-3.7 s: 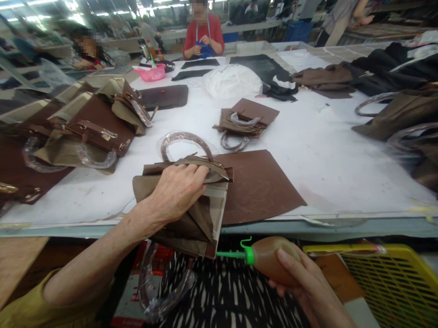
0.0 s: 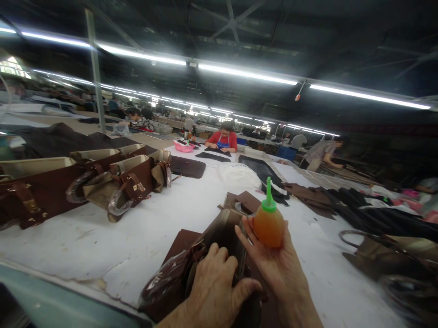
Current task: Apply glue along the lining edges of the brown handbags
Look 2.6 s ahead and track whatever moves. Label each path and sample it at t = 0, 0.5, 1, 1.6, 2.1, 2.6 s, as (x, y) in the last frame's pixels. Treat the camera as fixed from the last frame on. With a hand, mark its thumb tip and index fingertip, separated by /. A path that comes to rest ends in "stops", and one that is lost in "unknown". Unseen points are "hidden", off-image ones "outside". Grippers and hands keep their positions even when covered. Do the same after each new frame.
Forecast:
amber glue bottle with green nozzle: (268, 224) (282, 230) (267, 234) (263, 228) (261, 221) (260, 219)
brown handbag with olive lining: (209, 266) (213, 265) (208, 272) (204, 276) (207, 263) (208, 262)
left hand: (259, 287)/(236, 282) (236, 286)/(224, 281) (199, 244)/(199, 218) (199, 248)/(188, 240) (210, 228)/(199, 229) (198, 227)/(201, 223)
right hand: (283, 219)/(265, 214) (296, 223)/(275, 217) (281, 223)/(262, 217) (280, 220)/(263, 213) (274, 213)/(260, 209) (272, 210)/(261, 208)

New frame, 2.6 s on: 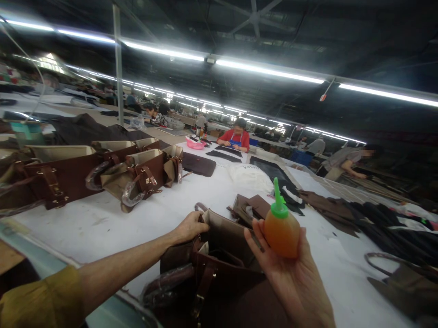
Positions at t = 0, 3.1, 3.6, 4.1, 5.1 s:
amber glue bottle with green nozzle: (282, 231) (349, 306) (348, 317) (346, 323) outside
brown handbag with olive lining: (218, 269) hidden hidden (208, 300) (211, 306)
right hand: (299, 224)/(283, 219) (355, 314)/(368, 293) (358, 324)/(364, 303) outside/(359, 307) outside/(356, 318)

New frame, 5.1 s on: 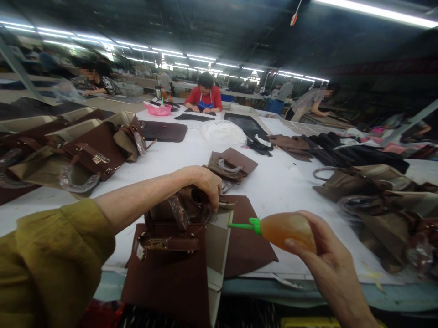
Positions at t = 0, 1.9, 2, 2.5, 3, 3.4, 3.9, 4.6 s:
amber glue bottle with green nozzle: (284, 231) hidden (264, 241) (242, 215) (244, 219) (245, 219) (242, 214) (241, 218)
brown handbag with olive lining: (181, 248) (181, 202) (174, 207) (172, 217) (167, 217) (170, 220) (170, 224) (167, 227)
left hand: (214, 209)/(214, 206) (213, 193)/(211, 185) (209, 196)/(207, 190) (203, 203)/(201, 198) (203, 205)/(200, 204) (201, 203)/(198, 200) (199, 206)/(196, 203) (198, 209)/(195, 206)

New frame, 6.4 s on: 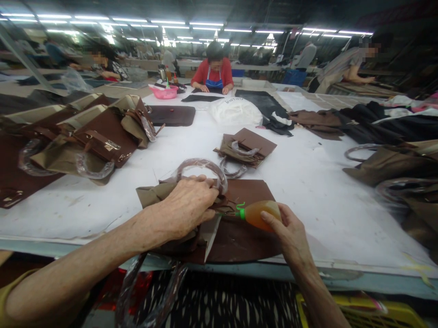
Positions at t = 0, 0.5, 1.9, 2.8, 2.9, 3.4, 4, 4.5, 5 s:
amber glue bottle with green nozzle: (260, 214) (258, 217) (265, 236) (264, 243) (265, 246) (268, 256) (267, 253) (271, 262) (269, 258)
right hand: (264, 210)/(267, 206) (262, 215)/(265, 207) (268, 232)/(267, 221) (269, 240)/(266, 229) (268, 243)/(266, 231) (273, 252)/(267, 239) (271, 247)/(265, 240) (275, 256)/(268, 244) (272, 256)/(272, 242)

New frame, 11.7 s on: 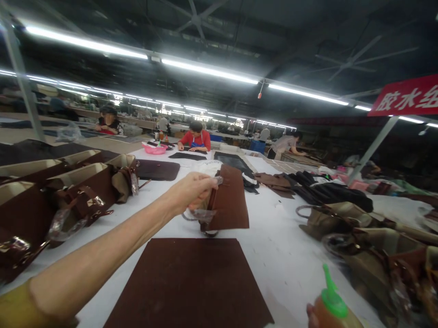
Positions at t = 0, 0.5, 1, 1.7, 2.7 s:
amber glue bottle with green nozzle: hidden (301, 251) (284, 240) (278, 244) (261, 240)
brown handbag with olive lining: (224, 200) (213, 276) (213, 276) (213, 278) (192, 283)

